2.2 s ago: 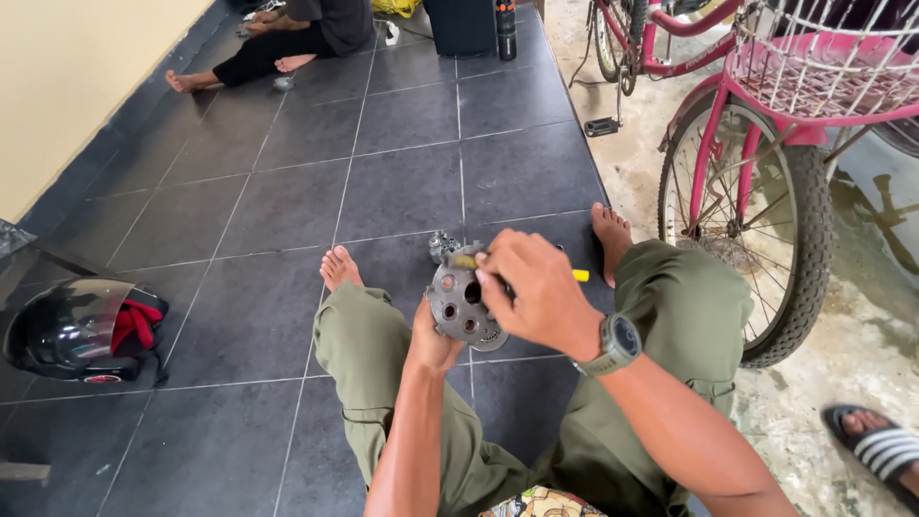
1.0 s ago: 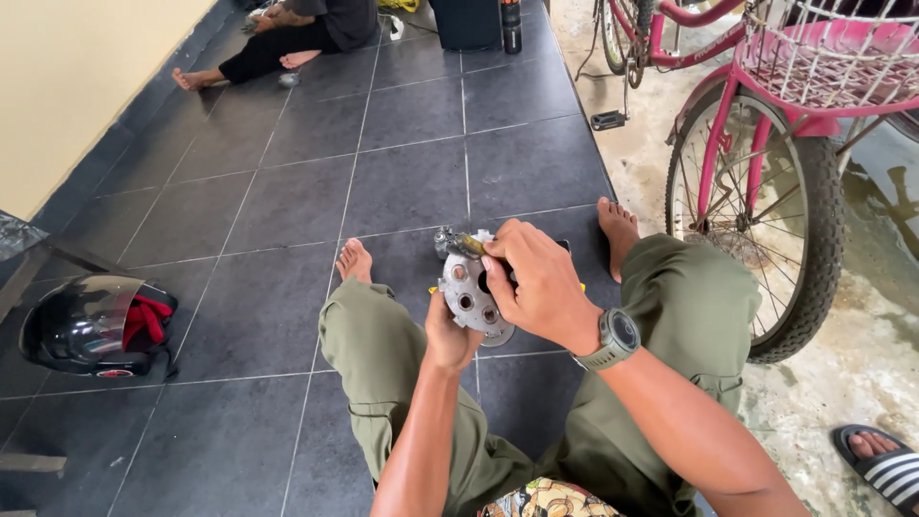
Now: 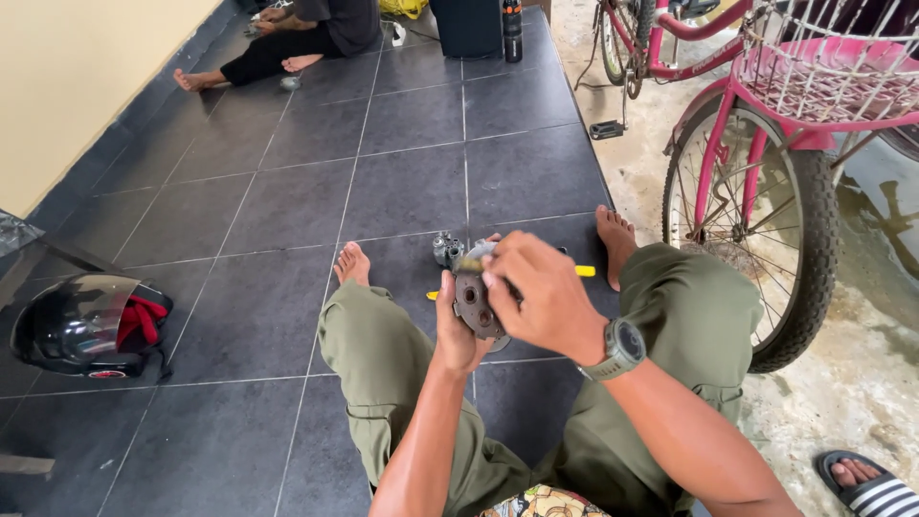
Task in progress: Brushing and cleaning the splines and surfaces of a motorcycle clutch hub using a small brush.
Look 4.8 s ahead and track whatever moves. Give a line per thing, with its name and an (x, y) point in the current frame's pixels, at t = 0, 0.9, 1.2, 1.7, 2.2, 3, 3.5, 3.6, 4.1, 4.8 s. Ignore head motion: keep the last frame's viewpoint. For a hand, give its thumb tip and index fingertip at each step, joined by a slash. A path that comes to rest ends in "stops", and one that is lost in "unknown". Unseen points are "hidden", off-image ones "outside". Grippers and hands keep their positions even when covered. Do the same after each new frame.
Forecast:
left hand: (435, 273)/(494, 246) (421, 291)/(478, 265) (381, 323)/(435, 297) (364, 340)/(420, 312) (422, 286)/(483, 256) (429, 294)/(483, 251) (436, 294)/(479, 251) (437, 295)/(481, 254) (434, 304)/(477, 242) (435, 307)/(477, 244)
right hand: (480, 274)/(490, 277) (478, 277)/(491, 285) (477, 270)/(491, 282) (477, 272)/(489, 283) (484, 265)/(494, 279) (495, 260)/(503, 264) (487, 266)/(495, 276) (485, 268)/(491, 278) (479, 269)/(487, 275) (492, 258)/(500, 269)

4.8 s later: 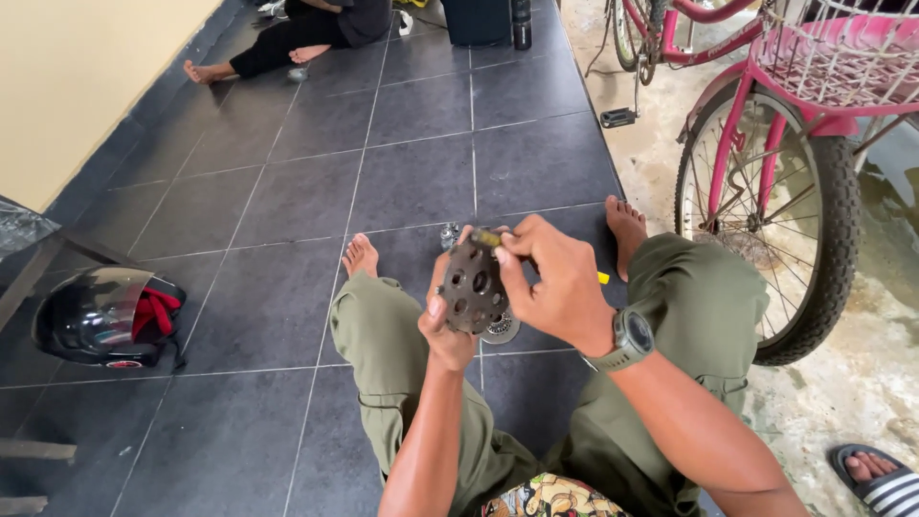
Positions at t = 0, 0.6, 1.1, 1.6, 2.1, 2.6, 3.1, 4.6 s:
round metal clutch hub: (478, 283) (461, 278) (467, 280) (431, 274) (423, 276) (418, 277) (427, 272) (487, 290)
small yellow-handled wire brush: (531, 253) (545, 248) (546, 259) (532, 277) (531, 286) (526, 280) (524, 263) (539, 240)
left hand: (439, 305)/(480, 241) (400, 294)/(442, 228) (401, 290)/(444, 224) (369, 289)/(389, 228) (365, 292)/(381, 233) (363, 297)/(380, 236) (369, 287)/(388, 229) (456, 278)/(475, 263)
right hand: (494, 255)/(503, 266) (522, 233)/(522, 238) (512, 250)/(523, 267) (494, 284)/(513, 300) (489, 293)/(511, 307) (489, 292)/(509, 304) (480, 284)/(496, 292) (511, 230)/(534, 267)

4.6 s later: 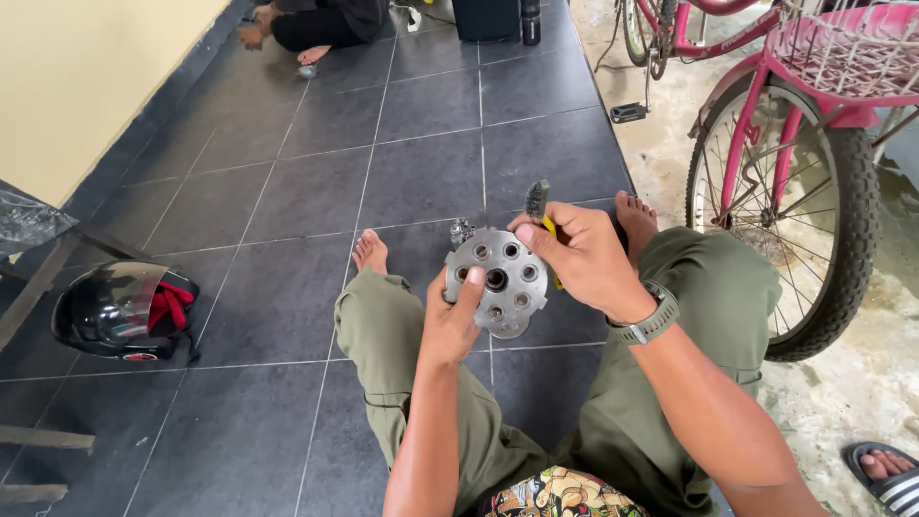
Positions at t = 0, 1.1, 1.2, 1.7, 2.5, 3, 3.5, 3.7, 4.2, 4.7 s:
round metal clutch hub: (495, 280) (470, 266) (474, 268) (463, 272) (463, 272) (470, 278) (477, 276) (470, 274) (480, 264) (501, 282)
small yellow-handled wire brush: (549, 230) (542, 244) (537, 244) (521, 257) (529, 253) (528, 259) (569, 218) (556, 223) (541, 229) (546, 229)
left hand: (465, 267)/(484, 253) (450, 267)/(478, 258) (456, 268)/(483, 258) (444, 273)/(470, 267) (441, 276)/(474, 279) (448, 279)/(481, 280) (451, 276)/(474, 308) (442, 273)/(471, 303) (442, 278)/(468, 259) (476, 278)/(482, 240)
right hand: (521, 220)/(544, 257) (514, 230)/(513, 240) (509, 231)/(508, 244) (500, 238)/(503, 260) (504, 240)/(509, 262) (505, 243)/(512, 263) (566, 209)/(571, 200) (553, 221)/(556, 206) (531, 235)/(537, 211) (526, 241)/(534, 209)

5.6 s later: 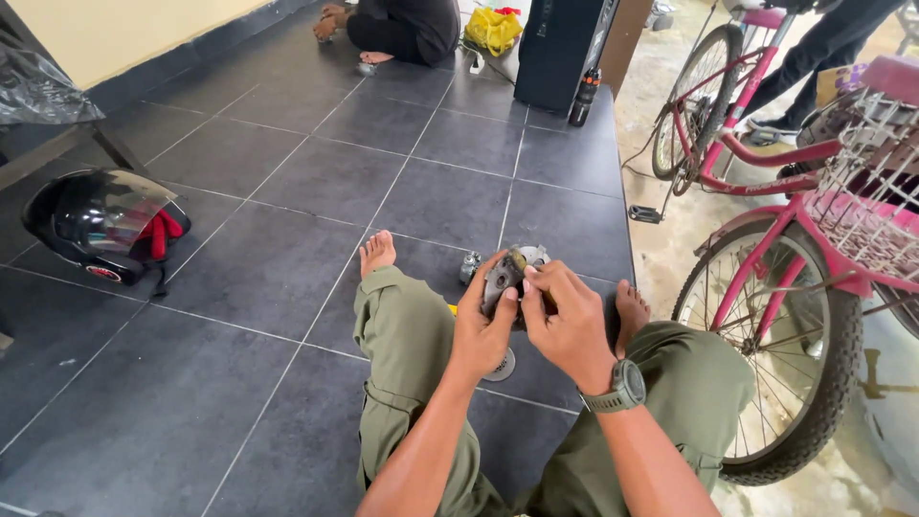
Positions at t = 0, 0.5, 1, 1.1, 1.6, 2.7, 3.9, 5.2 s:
small yellow-handled wire brush: (537, 283) (536, 287) (545, 277) (534, 285) (551, 274) (553, 236) (537, 257) (590, 228)
left hand: (510, 294)/(511, 257) (507, 292)/(505, 262) (506, 290)/(504, 260) (509, 291)/(507, 261) (508, 292)/(506, 259) (476, 279)/(477, 244) (498, 287)/(502, 251) (487, 283)/(494, 252)
right hand: (532, 275)/(534, 284) (526, 277)/(531, 289) (531, 271)/(535, 287) (525, 277)/(531, 290) (539, 266)/(541, 279) (531, 237)/(522, 238) (511, 262)/(520, 267) (569, 218)/(569, 223)

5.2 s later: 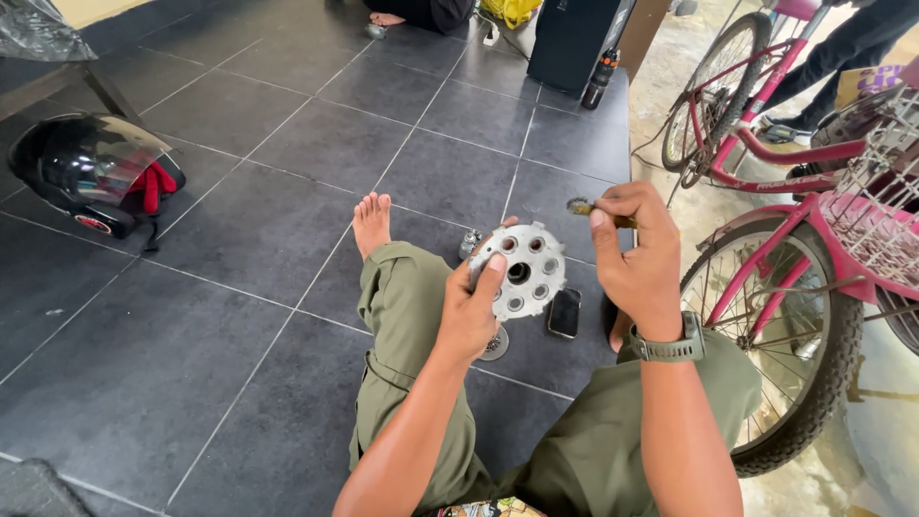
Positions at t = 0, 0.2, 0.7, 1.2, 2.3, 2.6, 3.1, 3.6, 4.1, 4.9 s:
round metal clutch hub: (518, 271) (513, 262) (526, 258) (529, 265) (518, 261) (524, 264) stops
small yellow-handled wire brush: (617, 218) (613, 223) (598, 225) (588, 230) (638, 214) (626, 224) (611, 231) (595, 229) (595, 230) (639, 215)
left hand: (500, 261)/(511, 231) (484, 253)/(495, 216) (523, 269)/(525, 230) (519, 271)/(520, 254) (493, 256)/(499, 230) (503, 256)/(510, 225) (520, 264)/(513, 262) (512, 261)/(507, 267) (511, 264)/(510, 270) (510, 257)/(488, 243)
right hand: (598, 205)/(597, 210) (589, 214)/(588, 214) (565, 220)/(569, 228) (551, 226)/(558, 237) (620, 201)/(620, 206) (600, 213)/(599, 222) (577, 219)/(577, 233) (555, 227)/(560, 237) (549, 226)/(557, 239) (616, 201)/(616, 207)

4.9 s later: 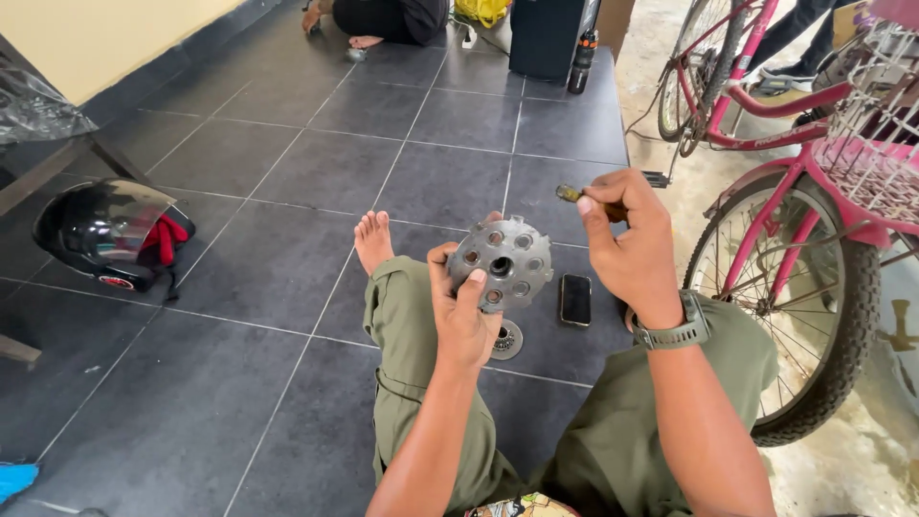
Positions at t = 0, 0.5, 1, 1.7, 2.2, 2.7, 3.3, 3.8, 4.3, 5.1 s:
round metal clutch hub: (501, 266) (508, 262) (517, 257) (515, 256) (532, 261) (534, 255) (545, 260) (553, 264) (554, 263) (549, 269)
small yellow-handled wire brush: (609, 205) (588, 227) (589, 228) (598, 227) (596, 231) (611, 230) (605, 234) (605, 236) (608, 238) (600, 239)
left hand: (482, 264)/(459, 252) (501, 267)/(475, 246) (506, 266)/(512, 236) (509, 272)/(502, 228) (530, 289)/(515, 241) (524, 293)/(518, 243) (531, 291)/(531, 234) (532, 294)/(552, 249) (531, 299)/(534, 228) (494, 284)/(555, 250)
right hand: (585, 194)/(586, 200) (557, 216)/(562, 222) (557, 220)/(563, 230) (563, 217)/(570, 225) (565, 219)/(572, 231) (583, 229)/(596, 232) (580, 237)/(594, 235) (584, 239)/(593, 238) (584, 241)/(594, 243) (578, 234)/(578, 240)

